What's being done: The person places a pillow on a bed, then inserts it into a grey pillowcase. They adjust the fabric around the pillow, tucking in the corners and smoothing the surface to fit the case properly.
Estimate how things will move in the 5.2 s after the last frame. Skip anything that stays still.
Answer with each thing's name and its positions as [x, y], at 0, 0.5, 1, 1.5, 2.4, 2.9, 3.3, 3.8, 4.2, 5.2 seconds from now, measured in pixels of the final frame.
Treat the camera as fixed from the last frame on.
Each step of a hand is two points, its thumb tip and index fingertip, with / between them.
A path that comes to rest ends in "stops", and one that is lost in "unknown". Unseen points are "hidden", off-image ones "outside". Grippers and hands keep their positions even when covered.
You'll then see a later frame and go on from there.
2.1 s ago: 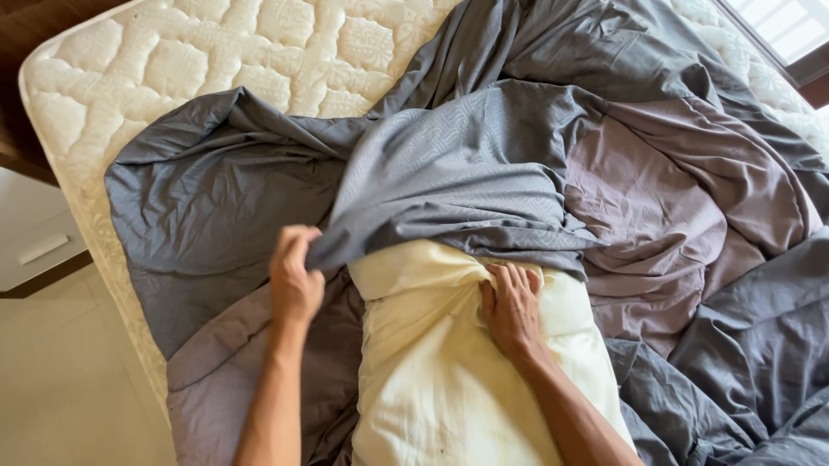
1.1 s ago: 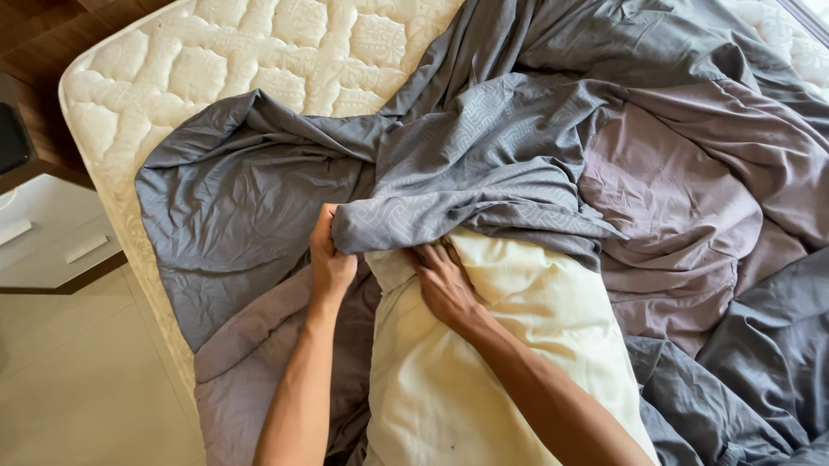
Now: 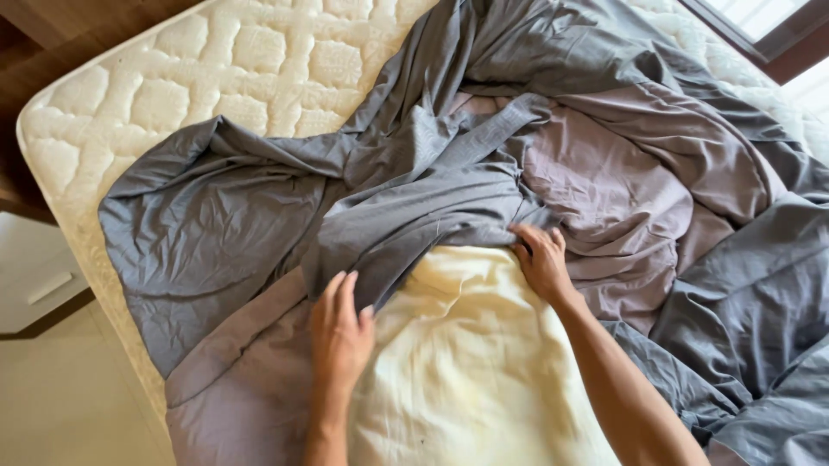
pale yellow pillow: [473, 362] [479, 386] [480, 426] [496, 461] outside [520, 463] outside outside [477, 455] [478, 459]
grey pillowcase: [434, 207] [436, 232] [462, 254] [482, 273] [486, 272] [489, 277] [483, 279] [489, 276] [483, 277] [471, 287]
left hand: [368, 306]/[350, 272] [430, 318]/[424, 298] [428, 338]/[437, 316] [495, 347]/[511, 334] [547, 357]/[528, 323] [547, 376]/[534, 378] [537, 385]/[529, 388] [531, 346]/[523, 349] [458, 304]/[457, 289] [426, 361]/[414, 372]
right hand: [516, 246]/[519, 229] [527, 322]/[545, 298] [564, 387]/[578, 377] [567, 413]/[583, 430] [574, 359]/[581, 359] [609, 307]/[612, 305] [579, 311]/[583, 322] [580, 334]/[589, 340] [520, 336]/[523, 319] [512, 320]/[527, 301]

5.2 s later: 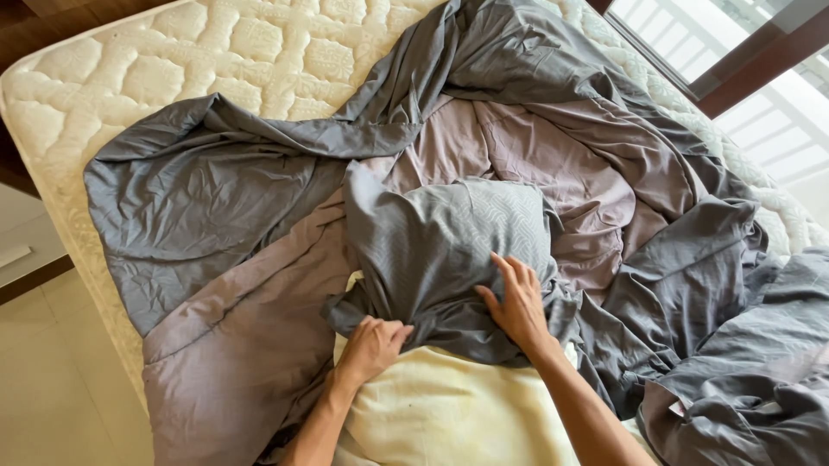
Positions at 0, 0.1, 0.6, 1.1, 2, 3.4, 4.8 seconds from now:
pale yellow pillow: [453, 408] [449, 409] [445, 402] [439, 404] [435, 362] [517, 317] [464, 342]
grey pillowcase: [451, 259] [445, 260] [452, 259] [446, 264] [461, 180] [539, 150] [507, 191]
left hand: [409, 324]/[397, 336] [417, 332]/[403, 343] [390, 279]/[391, 258] [378, 287]/[370, 271] [464, 196]/[441, 191] [511, 219]/[490, 215] [469, 240]/[470, 226]
right hand: [485, 286]/[498, 271] [461, 285]/[471, 255] [466, 310]/[467, 308] [473, 309]/[474, 306] [454, 275]/[468, 245] [539, 229]/[600, 176] [574, 267]/[571, 252]

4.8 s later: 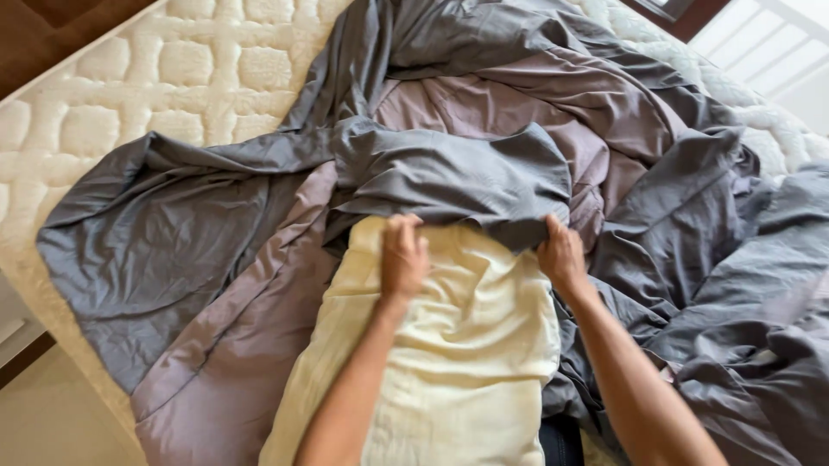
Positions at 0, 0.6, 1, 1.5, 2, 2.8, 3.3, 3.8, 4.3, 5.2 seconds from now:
pale yellow pillow: [440, 343] [441, 390] [443, 378] [480, 385] [479, 408] [497, 401] [498, 409] [481, 411] [473, 410] [463, 442]
grey pillowcase: [456, 179] [451, 229] [453, 220] [447, 230] [451, 246] [458, 249] [458, 255] [451, 254] [441, 255] [455, 258]
left hand: [424, 240]/[422, 225] [394, 295]/[397, 288] [381, 305]/[372, 310] [405, 332]/[396, 337] [485, 316]/[495, 303] [470, 332]/[473, 307] [461, 343]/[466, 326] [417, 336]/[428, 331] [392, 324]/[404, 317] [387, 338]/[392, 324]
right hand: [544, 242]/[538, 227] [527, 339]/[527, 306] [537, 314]/[537, 287] [576, 295]/[573, 272] [555, 356]/[553, 349] [556, 300]/[557, 309] [544, 272]/[547, 275] [535, 251]/[557, 228] [524, 310]/[525, 302] [501, 360]/[512, 331]

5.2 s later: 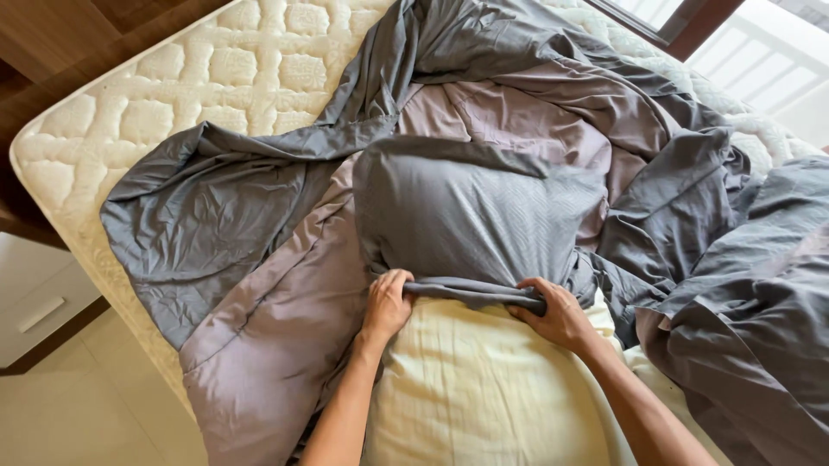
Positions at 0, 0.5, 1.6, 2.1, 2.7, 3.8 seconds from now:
pale yellow pillow: [479, 382] [509, 380] [526, 395] [521, 409] [503, 406] [489, 341]
grey pillowcase: [473, 220] [483, 220] [484, 224] [488, 235] [478, 245] [467, 173]
left hand: [409, 294]/[414, 282] [479, 302]/[478, 272] [506, 321]/[492, 295] [504, 328]/[492, 309] [450, 312]/[438, 307] [399, 254]/[399, 248]
right hand: [514, 308]/[523, 284] [563, 302]/[571, 279] [595, 293]/[587, 274] [592, 320]/[590, 299] [568, 287]/[562, 288] [475, 264]/[483, 223]

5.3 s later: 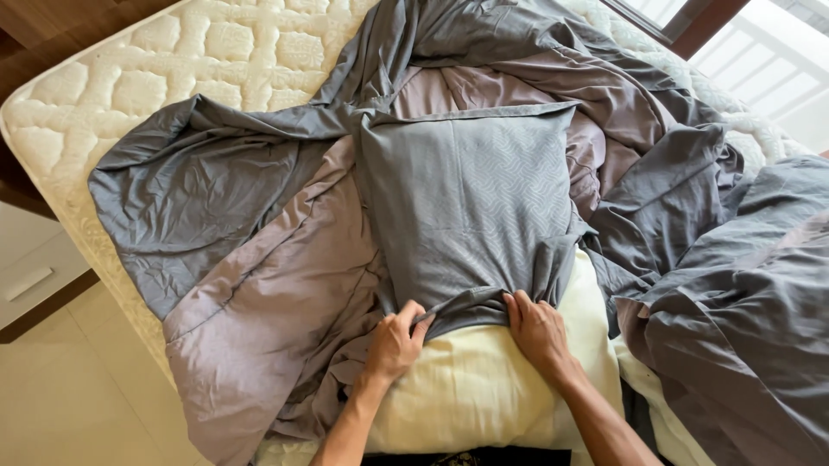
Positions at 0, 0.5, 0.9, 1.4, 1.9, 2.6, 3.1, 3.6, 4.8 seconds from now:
pale yellow pillow: [479, 386] [494, 382] [507, 398] [486, 384] [477, 331] [465, 333] [464, 330] [481, 284] [498, 233]
grey pillowcase: [469, 214] [478, 209] [474, 225] [476, 223] [470, 180] [451, 181] [457, 178] [455, 158] [454, 127]
left hand: [431, 313]/[422, 313] [467, 333]/[456, 326] [489, 366]/[476, 345] [412, 225]/[381, 219] [403, 159]/[387, 161] [440, 299]/[436, 295] [445, 300]/[439, 291] [425, 260]/[422, 266] [440, 204]/[439, 196]
right hand: [508, 297]/[517, 306] [555, 256]/[580, 241] [586, 316]/[590, 306] [553, 231]/[597, 217] [551, 178]/[559, 170] [545, 298]/[553, 303] [487, 319]/[503, 261] [502, 285]/[488, 232] [519, 214]/[521, 185]

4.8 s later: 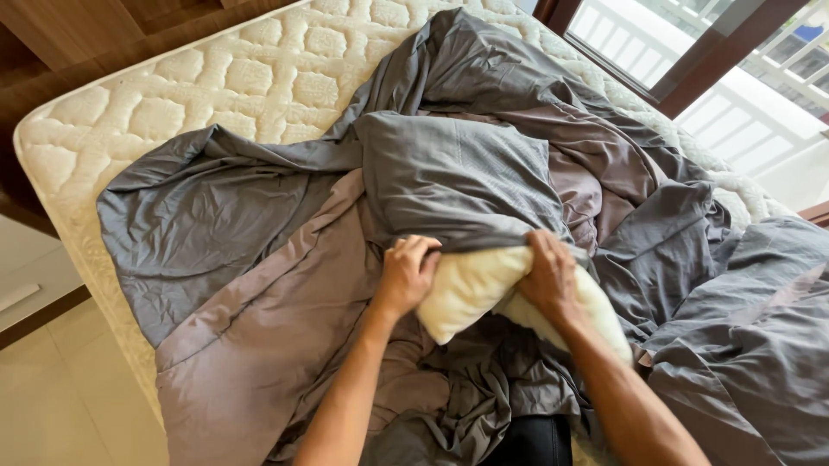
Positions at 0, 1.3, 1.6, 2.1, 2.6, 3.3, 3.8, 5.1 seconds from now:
pale yellow pillow: [499, 287] [509, 258] [506, 260] [506, 265] [479, 321] [508, 327] [462, 304] [463, 245]
grey pillowcase: [460, 184] [446, 178] [448, 178] [455, 179] [451, 205] [458, 211] [458, 189] [456, 165]
left hand: [443, 256]/[442, 249] [411, 270]/[402, 265] [407, 280]/[402, 279] [436, 288]/[428, 298] [383, 321]/[381, 309] [471, 328]/[476, 272] [407, 274]/[420, 245] [408, 237]/[424, 210]
right hand: [520, 270]/[522, 242] [535, 218]/[555, 202] [539, 231]/[553, 214] [536, 244]/[547, 224] [480, 309]/[484, 281] [481, 313]/[485, 271] [532, 259]/[552, 246] [549, 252]/[551, 248]

